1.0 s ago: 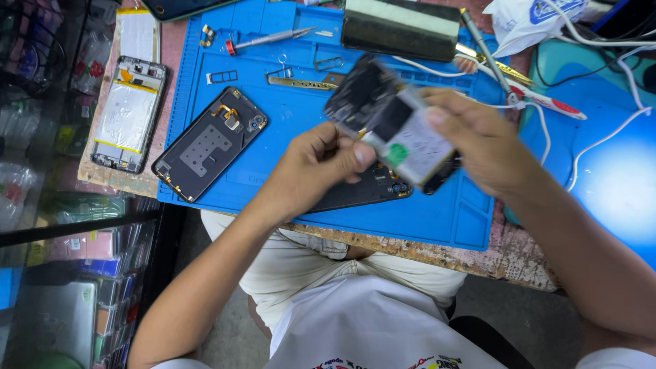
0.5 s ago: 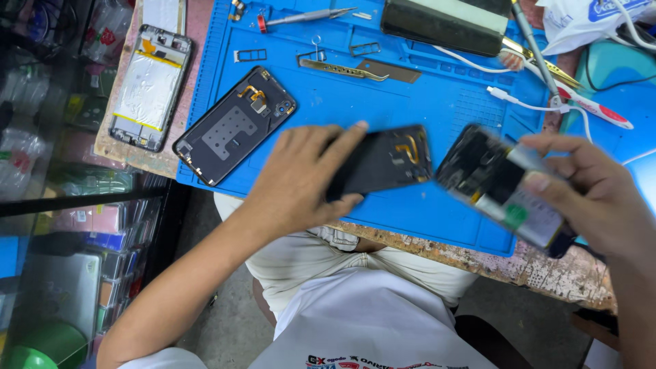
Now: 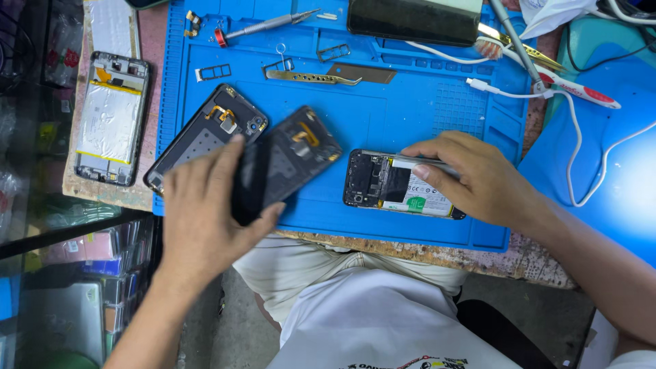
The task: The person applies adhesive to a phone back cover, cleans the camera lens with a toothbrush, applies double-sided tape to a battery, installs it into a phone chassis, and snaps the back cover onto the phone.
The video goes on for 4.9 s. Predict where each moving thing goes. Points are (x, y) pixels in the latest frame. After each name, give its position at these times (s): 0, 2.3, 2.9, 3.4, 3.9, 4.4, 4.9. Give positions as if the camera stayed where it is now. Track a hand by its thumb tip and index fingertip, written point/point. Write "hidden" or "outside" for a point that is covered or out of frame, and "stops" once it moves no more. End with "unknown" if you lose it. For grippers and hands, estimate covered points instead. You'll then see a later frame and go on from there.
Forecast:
open phone chassis with green-stickered battery: (406, 184) (414, 168) stops
black phone back cover: (279, 167) (311, 126) stops
roll of clear tape: hidden hidden (534, 69) (499, 80) (480, 89) (468, 150) (457, 148)
left hand: (275, 207)/(232, 133) outside (426, 186)/(413, 92) (426, 202)/(432, 142) (426, 194)/(433, 151) (442, 143)/(455, 102) (420, 178)/(394, 96)
right hand: (419, 175)/(406, 154) (497, 132)/(506, 114) (566, 101)/(540, 103) (512, 111)/(497, 100) (495, 122)/(482, 108) (504, 182)/(479, 178) (487, 176)/(468, 164)

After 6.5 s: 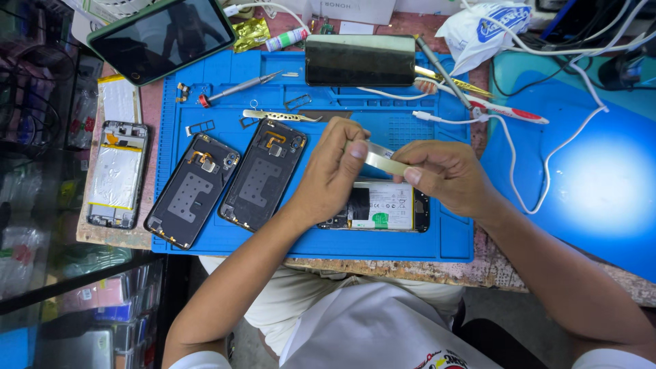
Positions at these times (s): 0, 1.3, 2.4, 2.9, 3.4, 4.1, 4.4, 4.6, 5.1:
roll of clear tape: (383, 160) (379, 160) (379, 159) (375, 141) (348, 282) (324, 264) (307, 251) (318, 274) (254, 264)
left hand: (366, 148)/(362, 147) (363, 154)/(361, 145) (367, 151)/(365, 150) (375, 159)/(357, 147) (383, 335)/(356, 314) (342, 292)/(335, 243) (331, 283)/(340, 245) (322, 298)/(324, 282) (239, 284)/(238, 271)
right hand: (405, 175)/(392, 171) (413, 174)/(399, 169) (412, 173)/(397, 172) (414, 155)/(424, 126) (394, 284)/(398, 277) (378, 255)/(371, 259) (377, 299)/(379, 295) (367, 321)/(368, 309) (350, 132)/(347, 122)

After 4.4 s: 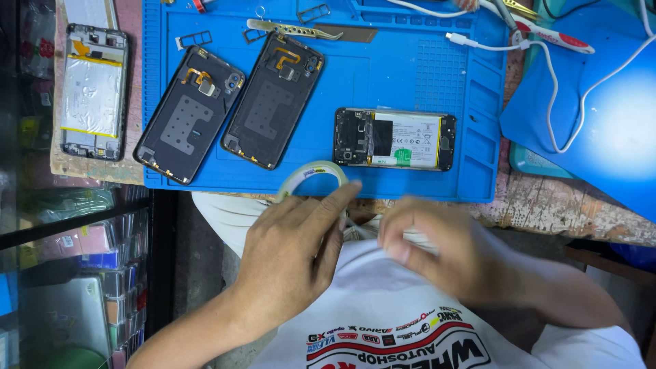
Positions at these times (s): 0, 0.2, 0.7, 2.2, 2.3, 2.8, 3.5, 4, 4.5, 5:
roll of clear tape: (313, 195) (327, 221) (251, 208) (390, 178) (373, 166) (384, 171) (390, 177) (274, 136) (236, 61) (236, 61)
snap-off cutter blade: (345, 34) (345, 34) (339, 32) (441, 103) (444, 95) (462, 54) stops
strip of clear tape: hidden hidden hidden hidden hidden hidden hidden (503, 131) (413, 169) (408, 169)
left hand: (340, 231)/(352, 189) (329, 247)/(332, 230) (234, 230)/(232, 216) (378, 198)/(381, 146) (368, 185)/(368, 133) (386, 185)/(393, 114) (393, 192)/(395, 120) (289, 185)/(291, 90) (398, 191)/(401, 160) (408, 189)/(403, 163)
right hand: (390, 248)/(391, 244) (380, 273)/(383, 260) (365, 49)/(362, 35) (470, 103)/(475, 94) (478, 85)/(488, 62) (411, 147)/(412, 121) (400, 152)/(404, 147) (518, 147)/(528, 138) (445, 188)/(430, 174) (442, 195)/(419, 178)

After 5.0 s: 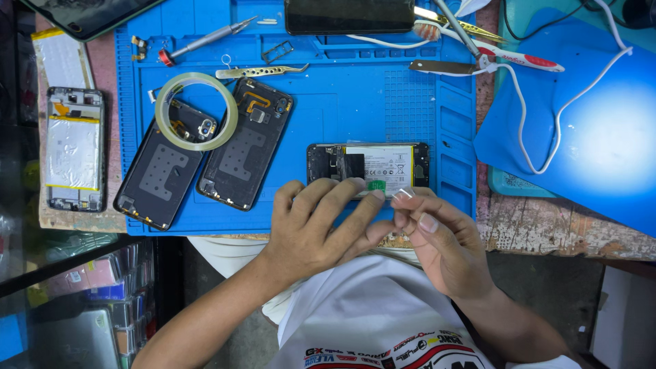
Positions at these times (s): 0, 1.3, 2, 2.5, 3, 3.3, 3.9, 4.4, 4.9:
strip of clear tape: (387, 197) (397, 208) (374, 133) (385, 136) (367, 142) (370, 148) stops
left hand: (387, 219)/(376, 196) (372, 214)/(374, 200) (363, 146)/(371, 126) (364, 167)/(372, 132) (373, 211)/(368, 156) (370, 204)/(361, 146) (365, 202)/(358, 152) (365, 207)/(358, 159) (365, 208)/(359, 163)
right hand: (426, 221)/(402, 203) (410, 239)/(438, 186) (389, 141)/(389, 129) (402, 137)/(402, 129) (385, 144)/(385, 136) (386, 156)/(384, 144) (391, 152)/(387, 141) (393, 151)/(388, 142) (395, 161)/(385, 148)

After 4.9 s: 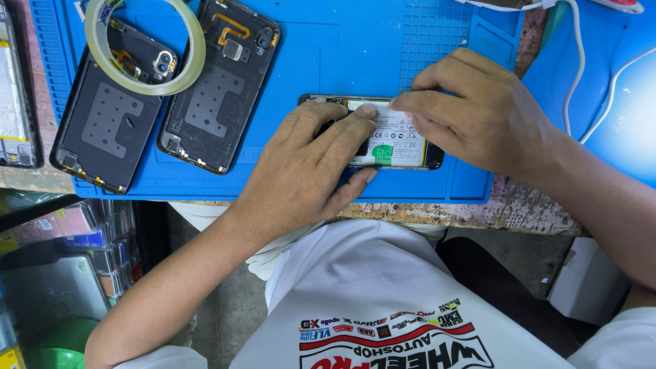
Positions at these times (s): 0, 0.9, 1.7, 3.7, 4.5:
left hand: (374, 176)/(372, 122) (371, 165)/(371, 115) (363, 157)/(370, 97) (409, 161)/(413, 107) (320, 197)/(288, 125)
right hand: (410, 121)/(401, 104) (419, 131)/(404, 109) (405, 142)/(417, 118) unknown

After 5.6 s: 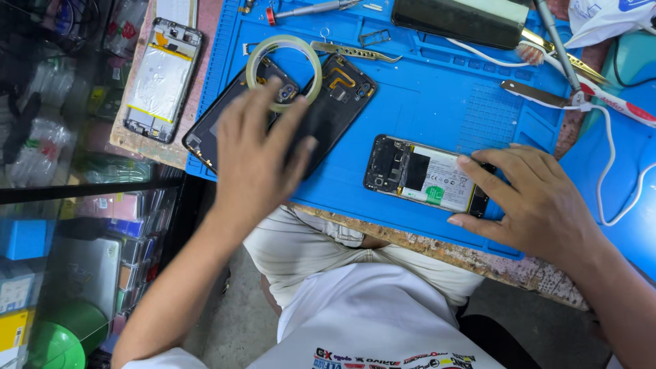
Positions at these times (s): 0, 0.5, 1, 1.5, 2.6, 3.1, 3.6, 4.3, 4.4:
black phone back cover: (326, 115) (326, 115) (326, 115) (326, 115) (375, 69) (458, 121) (439, 120) (424, 118) (425, 122)
roll of clear tape: (284, 73) outside hidden hidden hidden hidden hidden hidden hidden
left hand: (316, 147)/(307, 104) (329, 67)/(335, 39) unknown
right hand: (455, 223)/(467, 164) (458, 214)/(472, 149) (478, 209)/(496, 142) (517, 273)/(497, 229) (411, 203)/(450, 80) (484, 146)/(478, 117) (459, 137)/(453, 96) (448, 123)/(429, 124) (451, 121)/(431, 124)

